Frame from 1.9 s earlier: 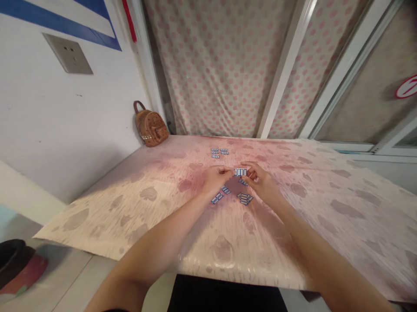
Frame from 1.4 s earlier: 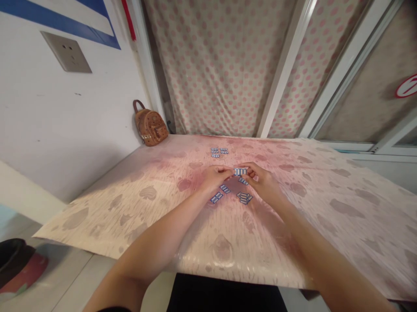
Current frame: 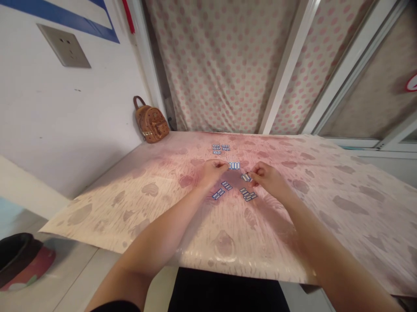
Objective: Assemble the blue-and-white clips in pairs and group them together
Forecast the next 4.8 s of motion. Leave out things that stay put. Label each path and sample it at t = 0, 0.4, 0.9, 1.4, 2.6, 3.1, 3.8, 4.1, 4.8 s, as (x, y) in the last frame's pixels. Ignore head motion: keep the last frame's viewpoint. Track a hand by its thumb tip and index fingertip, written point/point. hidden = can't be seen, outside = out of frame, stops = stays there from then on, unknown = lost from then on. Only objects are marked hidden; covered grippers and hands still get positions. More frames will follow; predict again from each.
blue-and-white clip: (234, 165) (234, 166) (236, 169) (238, 172) (229, 163) (230, 167) (237, 172) (238, 173) (239, 169)
blue-and-white clip: (244, 192) (244, 192) (244, 192) (244, 192) (243, 192) (246, 177) hidden hidden hidden
left hand: (228, 165)/(230, 167) (229, 166)/(231, 167) (233, 168)/(235, 169) (239, 171)/(240, 173) (223, 164)/(226, 164) (227, 166)/(229, 167) (237, 171)/(237, 172) (239, 172)/(239, 174) (236, 167)/(235, 169)
right hand: (248, 173)/(253, 175) (249, 171)/(252, 172) (249, 170)/(247, 176) (248, 173)/(251, 179) (244, 194)/(246, 191) (247, 176)/(246, 175) (246, 173)/(248, 176) (245, 173)/(247, 176) (244, 173)/(239, 166)

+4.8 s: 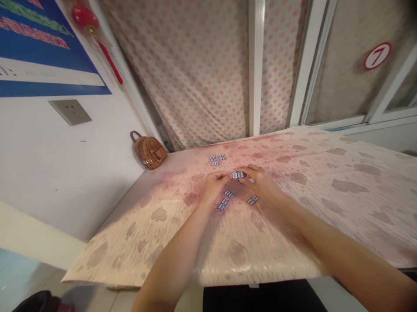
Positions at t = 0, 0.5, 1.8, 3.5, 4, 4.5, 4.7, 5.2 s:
blue-and-white clip: (238, 175) (237, 176) (223, 162) stops
right hand: (241, 178)/(235, 173) (243, 175)/(246, 183) unknown

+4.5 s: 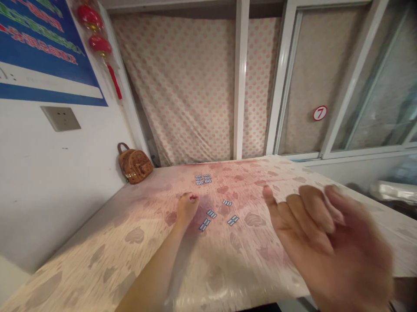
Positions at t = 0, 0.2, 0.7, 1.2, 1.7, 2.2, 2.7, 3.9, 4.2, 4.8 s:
blue-and-white clip: (227, 203) (227, 203) (227, 203) (226, 203) (224, 193) (221, 193) (216, 197) stops
blue-and-white clip: (212, 214) (212, 214) (212, 214) (212, 214) (212, 214) (214, 202) (212, 196) stops
left hand: (196, 198)/(198, 199) (197, 199)/(200, 198) (201, 198)/(202, 199) (203, 200)/(204, 200) (210, 210)/(207, 209) (212, 202)/(210, 202) (214, 196)/(210, 198) (214, 196)/(214, 196) stops
right hand: (323, 201)/(322, 240) (292, 171)/(303, 206) (248, 164)/(249, 177) (229, 206)/(230, 201) (231, 193)/(227, 197) (226, 194)/(226, 196) (220, 195)/(220, 199) (219, 192)/(220, 199) (217, 195)/(221, 201) (217, 199)/(218, 194)

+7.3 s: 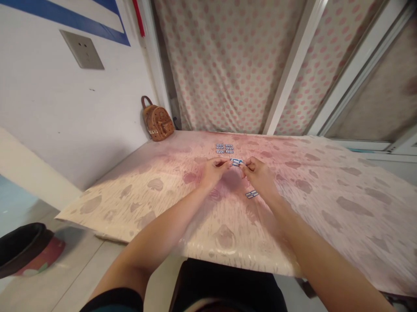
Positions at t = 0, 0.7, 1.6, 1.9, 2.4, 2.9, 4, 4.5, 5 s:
blue-and-white clip: (238, 162) (238, 162) (237, 162) (237, 162) (237, 162) (235, 161) (230, 160) (230, 161) (235, 163)
blue-and-white clip: (251, 194) (251, 194) (251, 194) (251, 194) (251, 194) (251, 194) (251, 194) (249, 194) (239, 162)
right hand: (240, 164)/(245, 170) (241, 161)/(245, 167) (240, 167)/(236, 158) (239, 167)/(236, 157) (237, 167)/(235, 159) (242, 162)/(245, 167) (249, 174)/(256, 175) (251, 193)/(252, 190) (244, 163)/(248, 167)

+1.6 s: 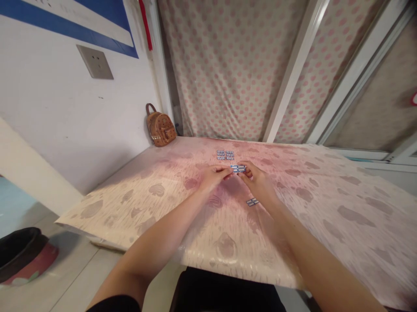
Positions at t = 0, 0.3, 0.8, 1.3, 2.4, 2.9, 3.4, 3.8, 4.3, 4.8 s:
blue-and-white clip: (252, 202) (252, 202) (252, 202) (252, 202) (252, 202) (250, 201) (240, 169) (240, 171) (239, 168) (245, 165)
right hand: (241, 174)/(237, 165) (239, 174)/(236, 164) (238, 174)/(236, 166) (243, 169)/(245, 174) (250, 181)/(256, 182) (251, 200)/(253, 197) (244, 170)/(249, 174) (243, 170)/(249, 176) (243, 171)/(246, 174) (249, 165)/(253, 170)

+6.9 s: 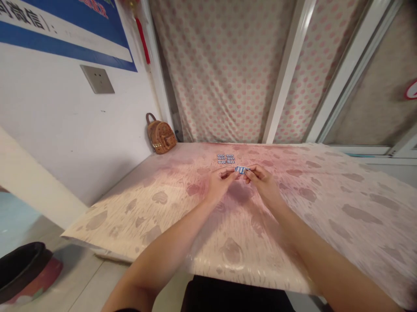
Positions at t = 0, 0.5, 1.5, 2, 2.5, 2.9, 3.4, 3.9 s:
blue-and-white clip: (240, 170) (239, 171) (238, 171) (239, 171) (238, 172) (239, 172) (252, 164) (249, 165)
left hand: (240, 172)/(240, 171) (235, 168)/(237, 172) (234, 168)/(233, 169) (233, 169)/(232, 168) (233, 169)/(233, 160) (234, 169)/(234, 170) (230, 166)/(231, 169) (231, 167)/(231, 170)
right hand: (246, 170)/(247, 174) (244, 172)/(241, 168) (244, 172)/(243, 168) (243, 172)/(245, 173) (244, 173)/(246, 175) (243, 172)/(246, 175) (254, 166)/(257, 171) (252, 167)/(255, 172)

